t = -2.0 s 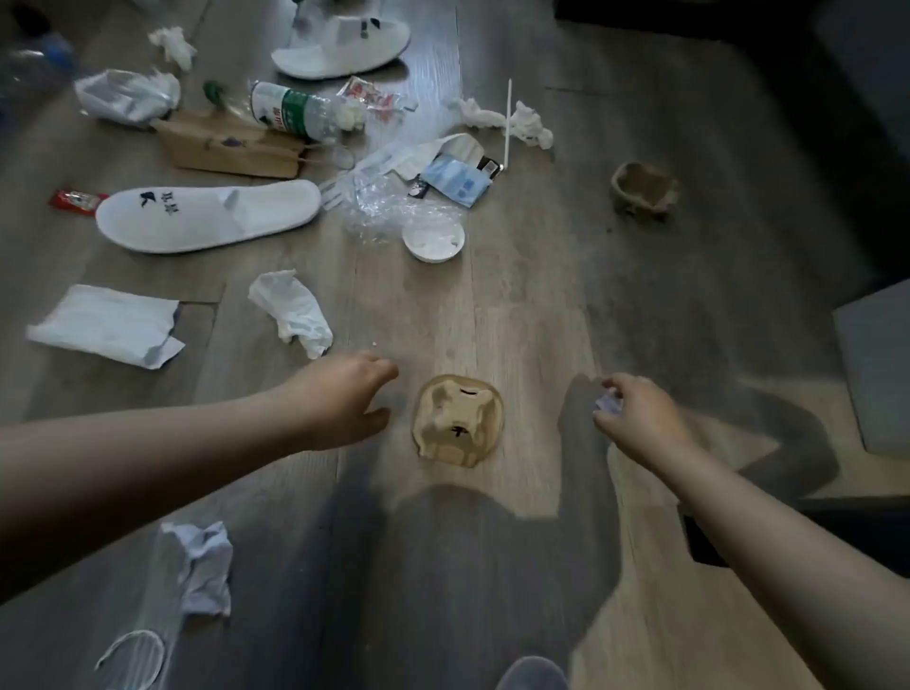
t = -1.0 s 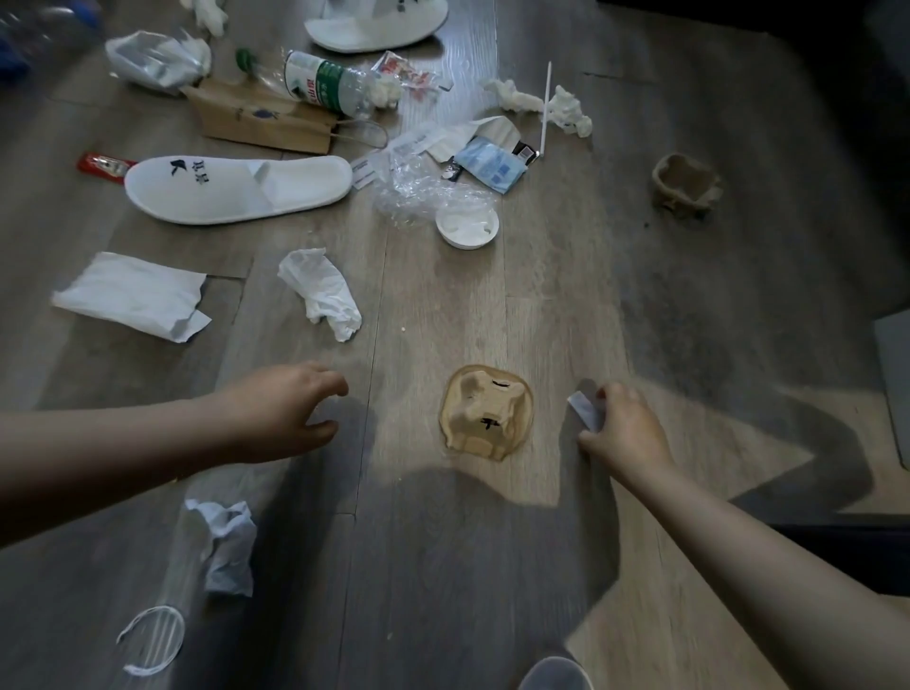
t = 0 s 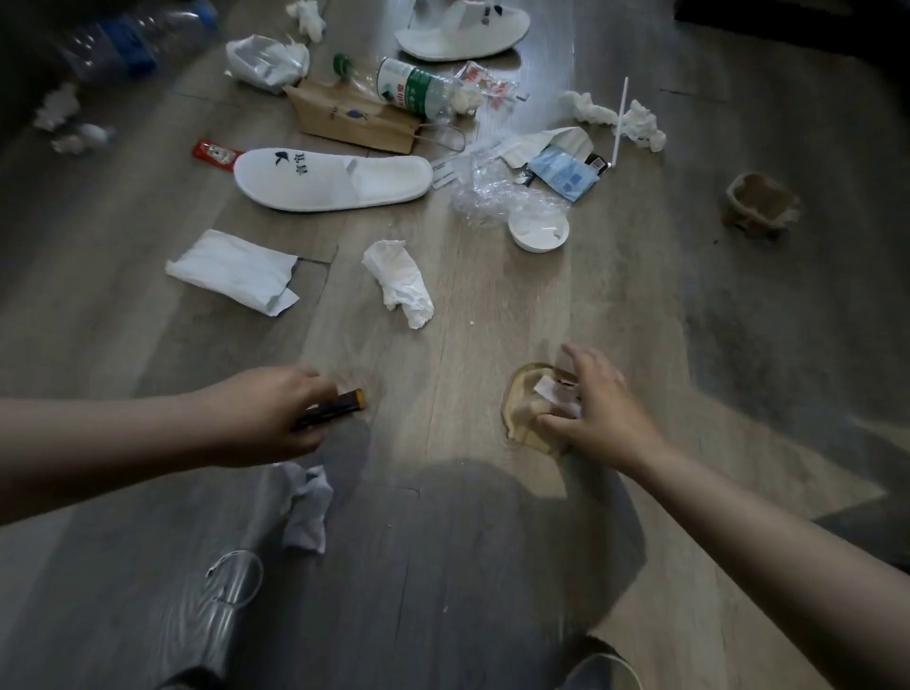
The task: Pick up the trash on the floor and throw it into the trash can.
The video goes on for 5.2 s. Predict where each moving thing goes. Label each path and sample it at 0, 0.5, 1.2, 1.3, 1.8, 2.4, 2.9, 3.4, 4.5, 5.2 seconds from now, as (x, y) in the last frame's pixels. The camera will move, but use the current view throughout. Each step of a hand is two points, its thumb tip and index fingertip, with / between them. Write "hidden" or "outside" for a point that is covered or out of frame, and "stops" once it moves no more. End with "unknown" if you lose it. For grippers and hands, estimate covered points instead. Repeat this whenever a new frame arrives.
brown pulp cup holder: (537, 407) (500, 420) (493, 426) (494, 425) (492, 426) (492, 424) (485, 399) (403, 310) (414, 334) (411, 332)
small white paper scrap: (556, 394) (506, 407) (500, 412) (500, 411) (499, 412) (499, 411) (491, 376) (402, 286) (406, 311) (406, 310)
black sachet with orange ends: (327, 411) (320, 410) (320, 410) (320, 410) (320, 410) (320, 410) (347, 403) (349, 401) (293, 320) (275, 352)
white plastic ring: (233, 578) (233, 578) (245, 558) (246, 558) (293, 522) hidden hidden hidden hidden (260, 341)
crumpled white paper: (306, 506) (306, 506) (306, 506) (306, 506) (306, 506) (304, 492) (317, 420) (326, 427) (255, 324) (257, 321)
crumpled white tissue: (400, 280) (400, 280) (400, 280) (400, 280) (400, 280) (400, 280) (400, 280) (386, 260) (394, 279) (394, 277)
folded white napkin: (236, 272) (236, 272) (236, 272) (236, 272) (236, 272) (236, 272) (236, 272) (236, 272) (252, 266) (302, 309)
left hand: (335, 435)/(333, 412) (249, 578)/(249, 506) (248, 525)/(252, 507) (251, 536)/(257, 514) (284, 511)/(273, 505) (306, 476)/(303, 467) (333, 432)/(313, 389) (329, 425)/(323, 389) (270, 335)/(252, 265) (270, 332)/(263, 290)
right hand: (539, 416)/(560, 352) (488, 454)/(499, 372) (482, 459)/(490, 374) (481, 459)/(490, 373) (480, 460)/(490, 375) (478, 457)/(489, 371) (466, 419)/(480, 351) (384, 326)/(395, 239) (382, 343)/(399, 276) (379, 343)/(398, 276)

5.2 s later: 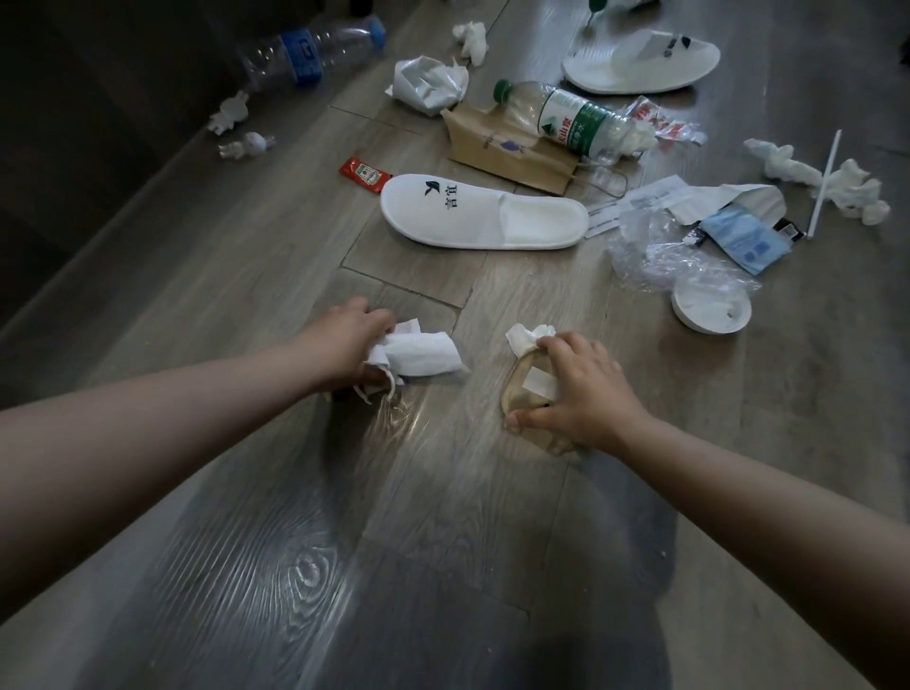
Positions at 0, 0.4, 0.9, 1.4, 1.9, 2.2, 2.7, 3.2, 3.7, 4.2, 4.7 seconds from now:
brown pulp cup holder: (535, 403) (544, 421) (604, 451) hidden hidden hidden hidden hidden hidden hidden hidden
small white paper scrap: (540, 383) (550, 402) (619, 432) hidden hidden hidden hidden hidden hidden hidden hidden
black sachet with orange ends: (384, 394) (370, 411) (415, 449) hidden hidden hidden hidden hidden hidden hidden hidden
white plastic ring: (377, 386) (397, 394) (441, 405) hidden hidden hidden hidden hidden hidden hidden hidden
crumpled white paper: (378, 364) (396, 369) (423, 380) hidden hidden hidden hidden hidden hidden hidden hidden
crumpled white tissue: (528, 339) (545, 356) (605, 376) outside hidden hidden hidden hidden hidden hidden hidden
folded white napkin: (419, 353) (430, 349) (459, 351) hidden hidden hidden hidden hidden hidden hidden hidden
left hand: (389, 378)/(388, 330) (408, 377)/(393, 361) (458, 406)/(451, 395) unknown
right hand: (506, 417)/(534, 340) (513, 432)/(548, 361) (571, 457)/(606, 382) unknown

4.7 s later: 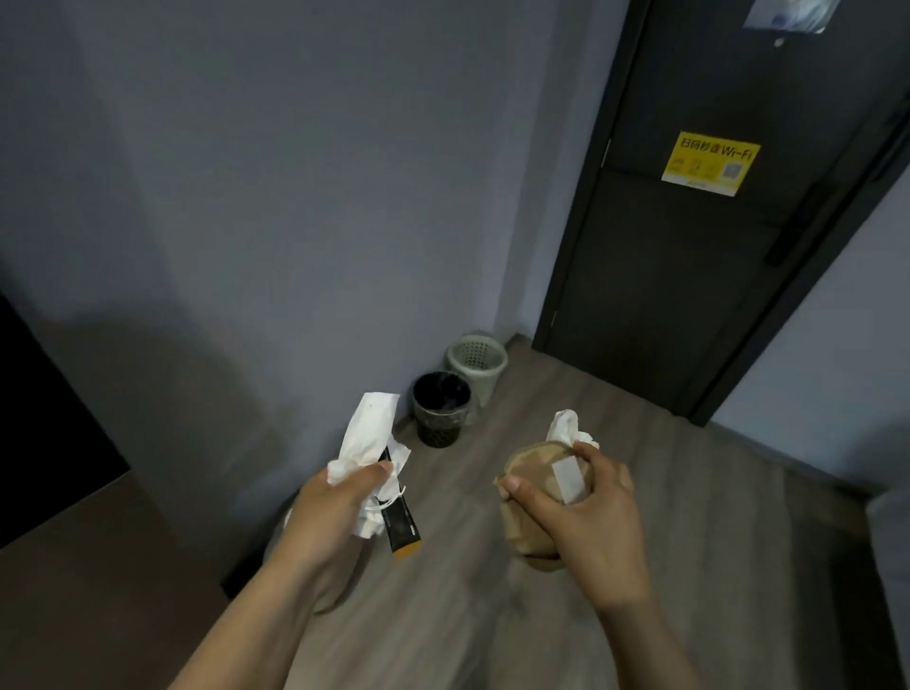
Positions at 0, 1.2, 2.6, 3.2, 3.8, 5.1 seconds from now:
brown pulp cup holder: (540, 501) (520, 265) (486, 332) (481, 350) (476, 352) (441, 355)
small white paper scrap: (569, 478) (530, 266) (488, 335) (485, 354) (479, 355) hidden
black sachet with orange ends: (398, 522) (458, 280) (451, 367) (447, 380) hidden hidden
crumpled white paper: (373, 488) (447, 273) (444, 360) (442, 376) (446, 365) hidden
crumpled white tissue: (569, 428) (529, 249) (483, 326) (480, 345) (473, 347) (440, 346)
folded white napkin: (368, 432) (444, 254) (438, 354) (436, 365) (446, 370) hidden
left hand: (396, 470)/(395, 499) (454, 263)/(453, 264) (443, 359)/(444, 360) (445, 369)/(438, 375) (438, 378)/(434, 380) (426, 354)/(422, 356)
right hand: (510, 478)/(573, 428) (507, 266)/(527, 262) (477, 335)/(486, 334) (474, 355)/(484, 352) (468, 356)/(478, 356) (457, 352)/(456, 349)

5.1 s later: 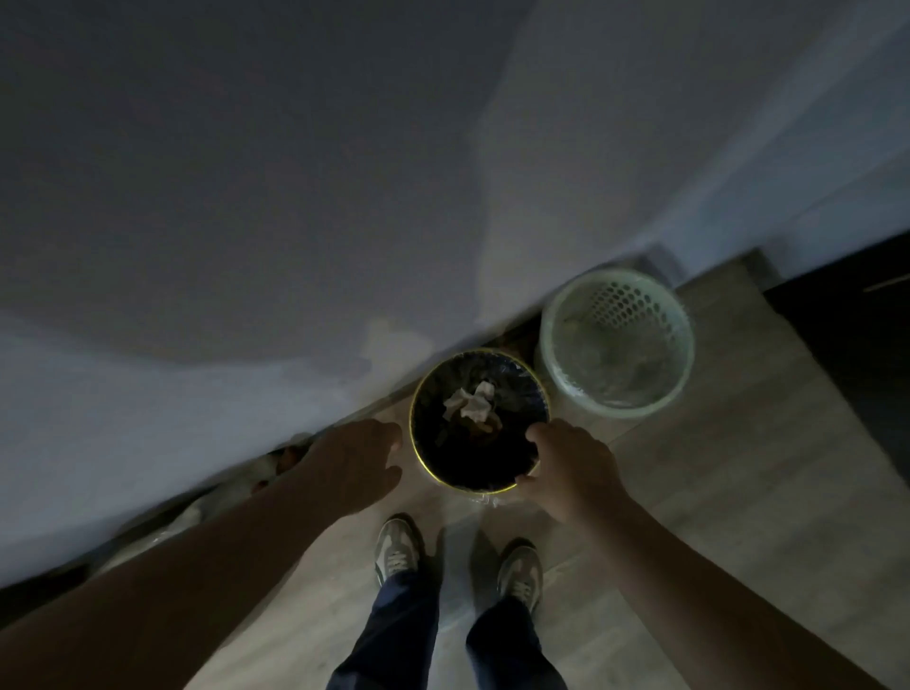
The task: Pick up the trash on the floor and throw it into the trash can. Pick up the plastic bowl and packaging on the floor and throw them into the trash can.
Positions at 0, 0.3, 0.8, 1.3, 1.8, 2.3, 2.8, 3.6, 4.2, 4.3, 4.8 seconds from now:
left hand: (405, 456)/(405, 431) (387, 481)/(383, 397) unknown
right hand: (513, 473)/(526, 434) (575, 462)/(571, 395) unknown

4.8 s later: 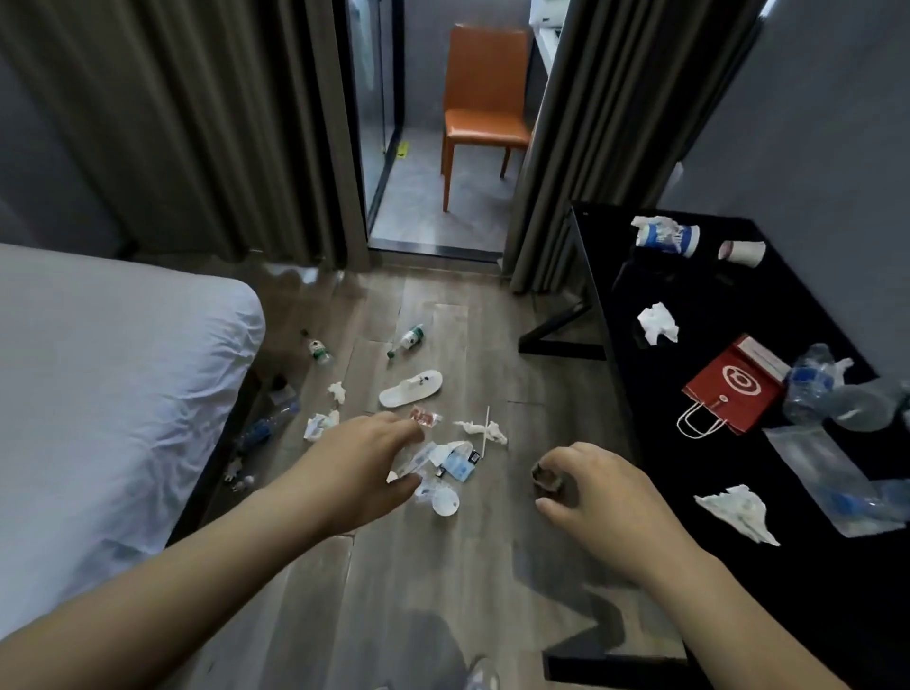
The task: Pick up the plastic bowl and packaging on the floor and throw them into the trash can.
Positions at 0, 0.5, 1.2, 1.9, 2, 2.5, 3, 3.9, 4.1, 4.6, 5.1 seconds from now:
white plastic bowl with clear wrap: (444, 499) (444, 499) (444, 499) (444, 499) (444, 499) (449, 501) (450, 501) (428, 471) stops
left hand: (426, 470)/(429, 436) (454, 367)/(441, 369) (430, 436)/(424, 429) (441, 485)/(433, 470) (446, 493)/(438, 471) (459, 505)/(445, 482) (456, 515)/(448, 480) (434, 484)/(425, 462) (432, 483)/(422, 460) stops
right hand: (532, 497)/(532, 465) (516, 379)/(515, 368) (478, 432)/(479, 424) (463, 470)/(462, 462) (466, 473)/(465, 467) (474, 479)/(476, 470) (477, 477)/(480, 469) (457, 473)/(461, 442) (454, 473)/(453, 439) (455, 474)/(460, 454) (454, 476)/(459, 443)

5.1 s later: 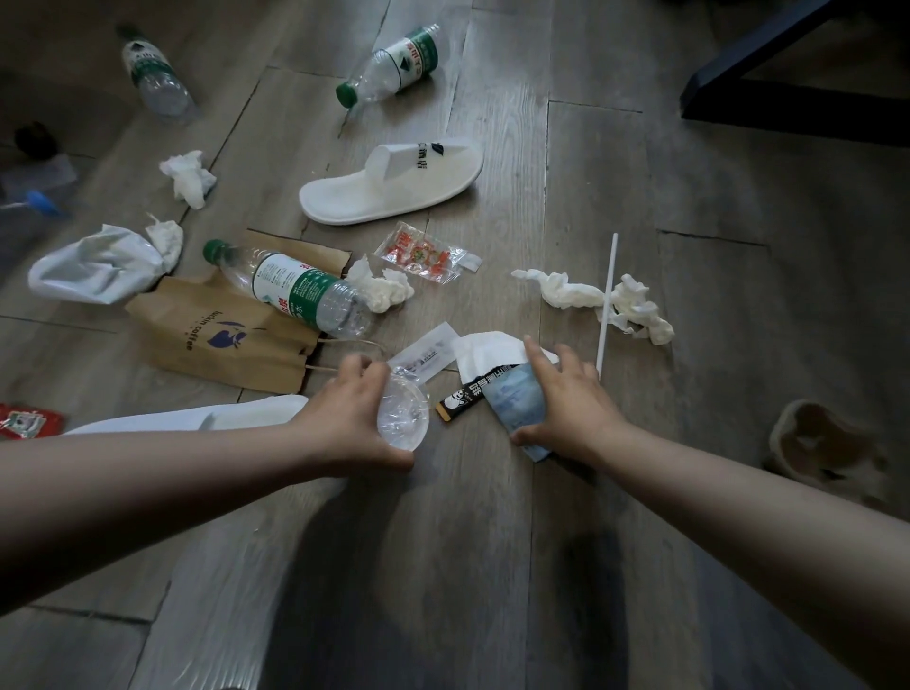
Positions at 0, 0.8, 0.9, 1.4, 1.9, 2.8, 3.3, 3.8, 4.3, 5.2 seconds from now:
white plastic bowl with clear wrap: (400, 413) (402, 405) (401, 405) (412, 406) (415, 401) (413, 399) (404, 403) (397, 400) (400, 346) hidden
long white printed wrapper: (424, 353) (424, 353) (424, 353) (438, 347) (439, 342) (447, 370) (439, 362) (427, 359) (440, 233) hidden
bunch of blue, white and black packaging: (512, 393) (485, 394) (483, 393) (479, 397) (498, 407) (512, 410) (516, 413) (528, 408) (595, 387) hidden
left hand: (418, 460)/(394, 374) (416, 450)/(399, 364) (414, 452)/(401, 362) (415, 447)/(418, 348) (418, 444)/(417, 341) (425, 447)/(406, 364) (425, 431)/(394, 365) (424, 420)/(380, 370) (444, 353)/(385, 320) unknown
right hand: (509, 436)/(528, 334) (505, 433)/(474, 355) (500, 432)/(478, 367) (488, 419)/(470, 363) (493, 421)/(510, 405) (502, 419)/(509, 398) (506, 423)/(514, 407) (523, 422)/(527, 410) (570, 387)/(586, 379) unknown

